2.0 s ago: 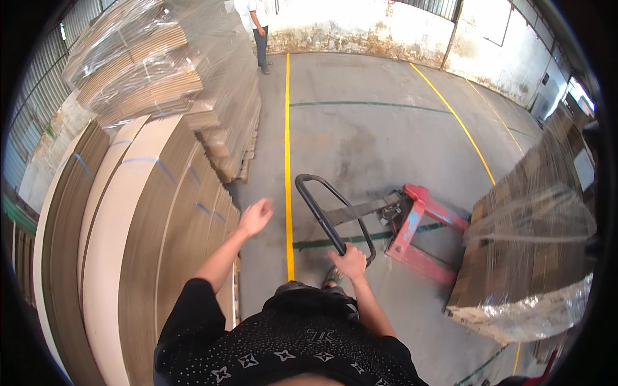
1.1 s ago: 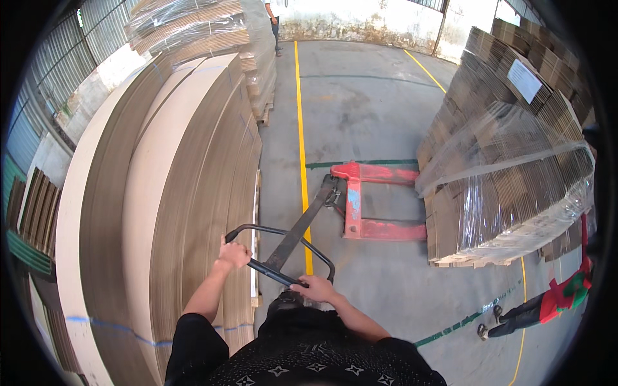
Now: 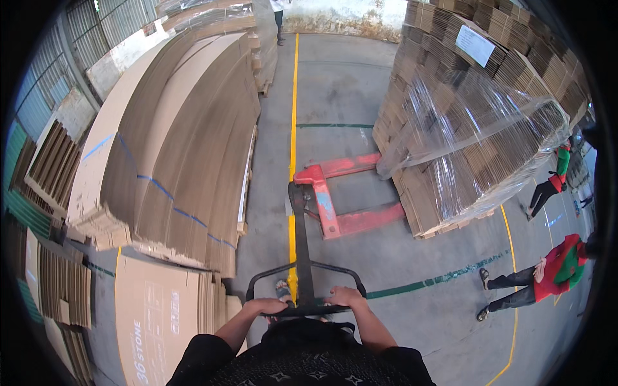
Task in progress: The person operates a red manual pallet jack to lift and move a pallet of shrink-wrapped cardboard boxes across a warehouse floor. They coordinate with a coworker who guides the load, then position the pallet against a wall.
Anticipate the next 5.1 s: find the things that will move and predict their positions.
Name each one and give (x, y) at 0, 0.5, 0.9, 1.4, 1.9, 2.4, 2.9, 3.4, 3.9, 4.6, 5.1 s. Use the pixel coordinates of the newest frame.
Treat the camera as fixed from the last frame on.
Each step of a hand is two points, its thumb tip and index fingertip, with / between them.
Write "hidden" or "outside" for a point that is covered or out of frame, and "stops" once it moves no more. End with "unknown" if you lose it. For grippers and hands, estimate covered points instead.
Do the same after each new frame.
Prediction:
red manual pallet jack: (323, 198) (336, 231) (335, 229) (266, 164) (253, 139) (268, 117) (257, 113) (254, 116) (262, 118) stops
shrink-wrapped stack of cardboard boxes: (469, 118) (484, 141) (482, 137) (372, 70) (340, 50) (362, 40) (341, 37) (331, 36) (345, 39) stops
left hand: (286, 307)/(283, 313) (306, 332)/(291, 346) (283, 279)/(274, 285) (268, 179)/(263, 171) (248, 156)/(244, 147) (257, 130)/(253, 124) (229, 132)/(239, 122) (211, 136)/(230, 121) (225, 135)/(240, 123) stops
right hand: (324, 301)/(332, 295) (338, 323)/(351, 320) (345, 268)/(352, 262) (364, 144)/(365, 144) (354, 129)/(354, 134) (357, 118)/(356, 124) (342, 131)/(339, 140) (316, 142)/(314, 152) (337, 146)/(333, 152) stops

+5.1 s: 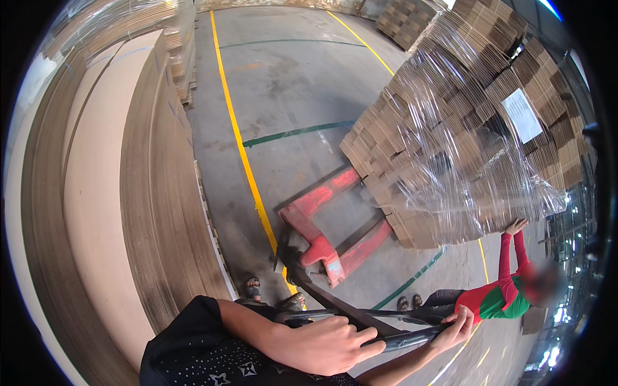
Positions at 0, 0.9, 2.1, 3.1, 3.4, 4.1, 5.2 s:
red manual pallet jack: (317, 243) (321, 242) (399, 251) (403, 242) (403, 219) (369, 161) (415, 204)
shrink-wrapped stack of cardboard boxes: (464, 133) (463, 132) (492, 173) (488, 172) (479, 164) (434, 118) (458, 142)
left hand: (351, 358)/(374, 342) (349, 358)/(374, 341) (251, 325)/(248, 296) (241, 272)/(244, 251) (266, 196)/(270, 187) (363, 111)/(360, 124) (451, 171)/(446, 174)
right hand: (467, 308)/(459, 308) (468, 311)/(460, 310) (413, 322)/(411, 319) (416, 312)/(414, 309) (403, 297)/(412, 297) (361, 255)/(362, 263) (456, 256)/(457, 260)

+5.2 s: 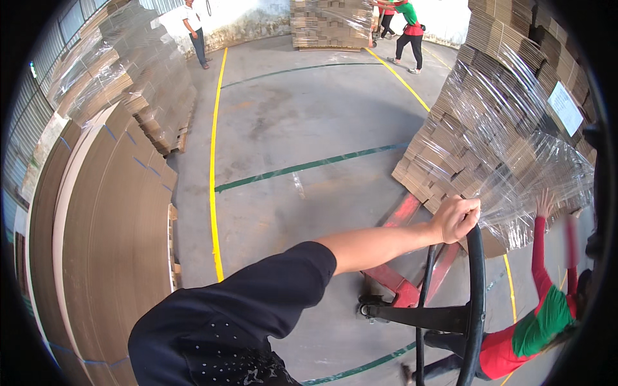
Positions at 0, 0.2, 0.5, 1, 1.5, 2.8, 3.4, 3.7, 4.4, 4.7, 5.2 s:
red manual pallet jack: (398, 285) (432, 280) (441, 273) (462, 283) (490, 289) (511, 288) (513, 284) (520, 282) (524, 272) (524, 264) (527, 260)
shrink-wrapped stack of cardboard boxes: (497, 135) (505, 131) (512, 135) (543, 169) (545, 169) (541, 188) (537, 181) (537, 186) (544, 198) (547, 197) (547, 203)
left hand: (481, 214)/(472, 219) (509, 224)/(501, 226) (472, 252)/(468, 244) unknown
right hand: (467, 378)/(468, 380) (493, 369)/(494, 372) (521, 352)/(516, 356) (526, 341)/(521, 343) (519, 340)/(516, 344) (531, 310)/(527, 311) (536, 297)/(532, 298) (537, 294)/(534, 295) (519, 303)/(519, 308) (516, 306)/(516, 310) (520, 301)/(521, 304)

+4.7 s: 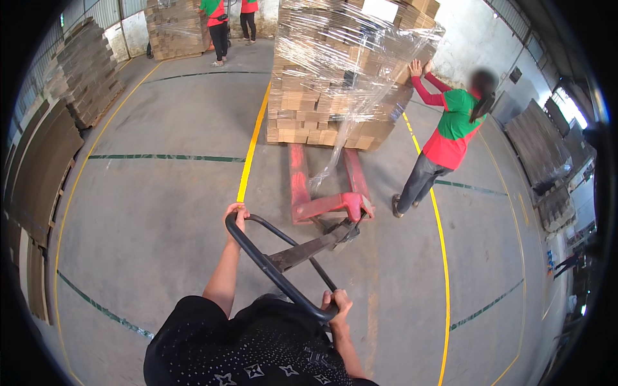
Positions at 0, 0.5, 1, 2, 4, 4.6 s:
red manual pallet jack: (335, 205) (362, 202) (368, 206) (334, 208) (340, 199) (343, 198)
shrink-wrapped stack of cardboard boxes: (348, 69) (356, 79) (363, 88) (337, 78) (341, 86) (341, 86)
left hand: (243, 207)/(243, 205) (264, 219)/(263, 217) (260, 268)/(263, 258) (309, 264)/(305, 254) (306, 268)/(301, 260) (306, 269)/(301, 260)
right hand: (329, 292)/(332, 302) (361, 288)/(366, 297) (362, 297)/(367, 302) (394, 294)/(399, 287) (373, 298)/(374, 294) (373, 298)/(374, 294)

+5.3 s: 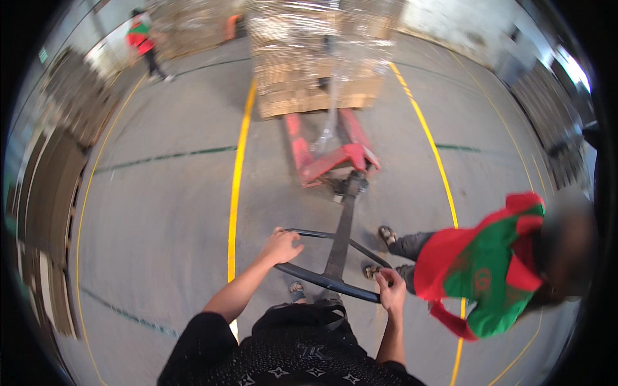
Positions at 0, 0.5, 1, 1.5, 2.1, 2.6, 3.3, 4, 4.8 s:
red manual pallet jack: (340, 162) (358, 163) (353, 161) (342, 158) (333, 158) (321, 160) stops
left hand: (301, 248)/(297, 238) (336, 226)/(334, 212) (336, 229)/(337, 219) (336, 231)/(335, 223) (338, 235)/(338, 226) stops

